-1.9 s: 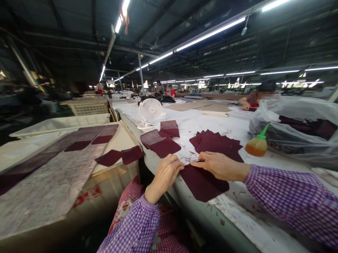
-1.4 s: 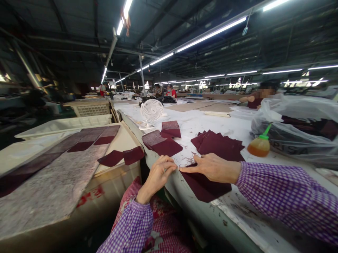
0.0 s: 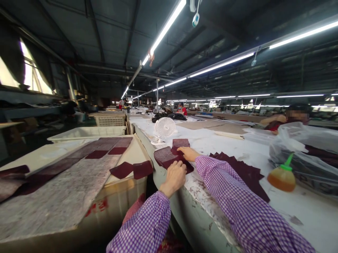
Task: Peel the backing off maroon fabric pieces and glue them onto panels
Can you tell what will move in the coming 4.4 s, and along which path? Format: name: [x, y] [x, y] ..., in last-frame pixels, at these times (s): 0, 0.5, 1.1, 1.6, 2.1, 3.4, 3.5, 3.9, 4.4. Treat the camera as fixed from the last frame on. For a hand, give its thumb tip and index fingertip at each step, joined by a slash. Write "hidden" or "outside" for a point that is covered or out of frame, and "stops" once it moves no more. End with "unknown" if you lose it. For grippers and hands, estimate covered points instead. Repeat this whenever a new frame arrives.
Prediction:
maroon fabric piece: [180, 150] [182, 146] [181, 144] [200, 131] [204, 132] [218, 218] [220, 217] stops
left hand: [185, 170]/[185, 172] [187, 170]/[185, 171] [190, 157]/[190, 157] [193, 158]/[189, 159] [188, 146]/[193, 154] [207, 184]/[206, 176] [211, 187]/[212, 181] [211, 189]/[216, 192] [212, 189]/[216, 193]
right hand: [182, 155]/[178, 151] [182, 150]/[183, 149] [185, 146]/[186, 144] [205, 127]/[206, 126] [208, 125]/[206, 128] [222, 196]/[211, 184] [223, 195]/[212, 185] [228, 184]/[223, 186] [226, 187]/[225, 189]

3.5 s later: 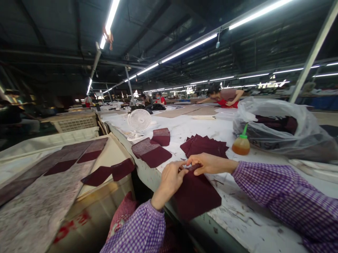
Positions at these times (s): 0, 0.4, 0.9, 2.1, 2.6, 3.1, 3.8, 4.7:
maroon fabric piece: [195, 193] [199, 190] [198, 190] [191, 193] [189, 194] [191, 193] [194, 144] [194, 144]
left hand: [185, 169]/[187, 163] [187, 170]/[192, 171] [187, 170]/[191, 173] [175, 175]/[178, 179] [169, 178]/[172, 179] [161, 168]/[160, 163] [158, 161]/[160, 162] [163, 153]/[164, 153]
right hand: [196, 173]/[187, 166] [200, 162]/[197, 165] [199, 165]/[198, 167] [199, 172]/[182, 174] [191, 174]/[174, 177] [187, 177]/[186, 176] [175, 148]/[171, 146] [162, 137]/[163, 135]

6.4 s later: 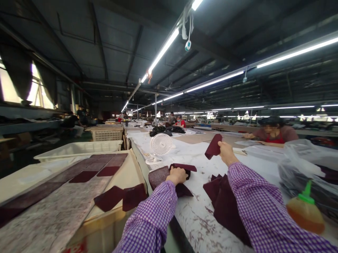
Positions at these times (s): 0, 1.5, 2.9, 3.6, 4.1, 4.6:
maroon fabric piece: [213, 146] hidden outside outside outside outside
left hand: [189, 176]/[187, 173] [215, 249]/[209, 224] [224, 237]/[232, 239] [221, 236]/[235, 245] [220, 238]/[233, 246] [206, 240]/[210, 248]
right hand: [210, 141]/[210, 141] [234, 226]/[225, 218] [245, 233]/[241, 239] [244, 239]/[246, 245] [249, 242]/[233, 238] unknown

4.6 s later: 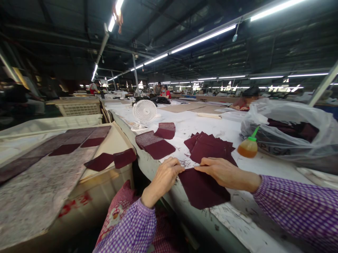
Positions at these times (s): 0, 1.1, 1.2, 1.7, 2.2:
maroon fabric piece: [204, 188] [215, 158] [215, 158] [206, 153] [206, 153]
maroon fabric piece: [160, 149] [160, 149] [160, 149] [158, 147] [191, 118]
left hand: [182, 169]/[185, 173] [158, 158]/[162, 158] [157, 156]/[161, 158] [151, 148]/[153, 151] [162, 149]/[161, 152]

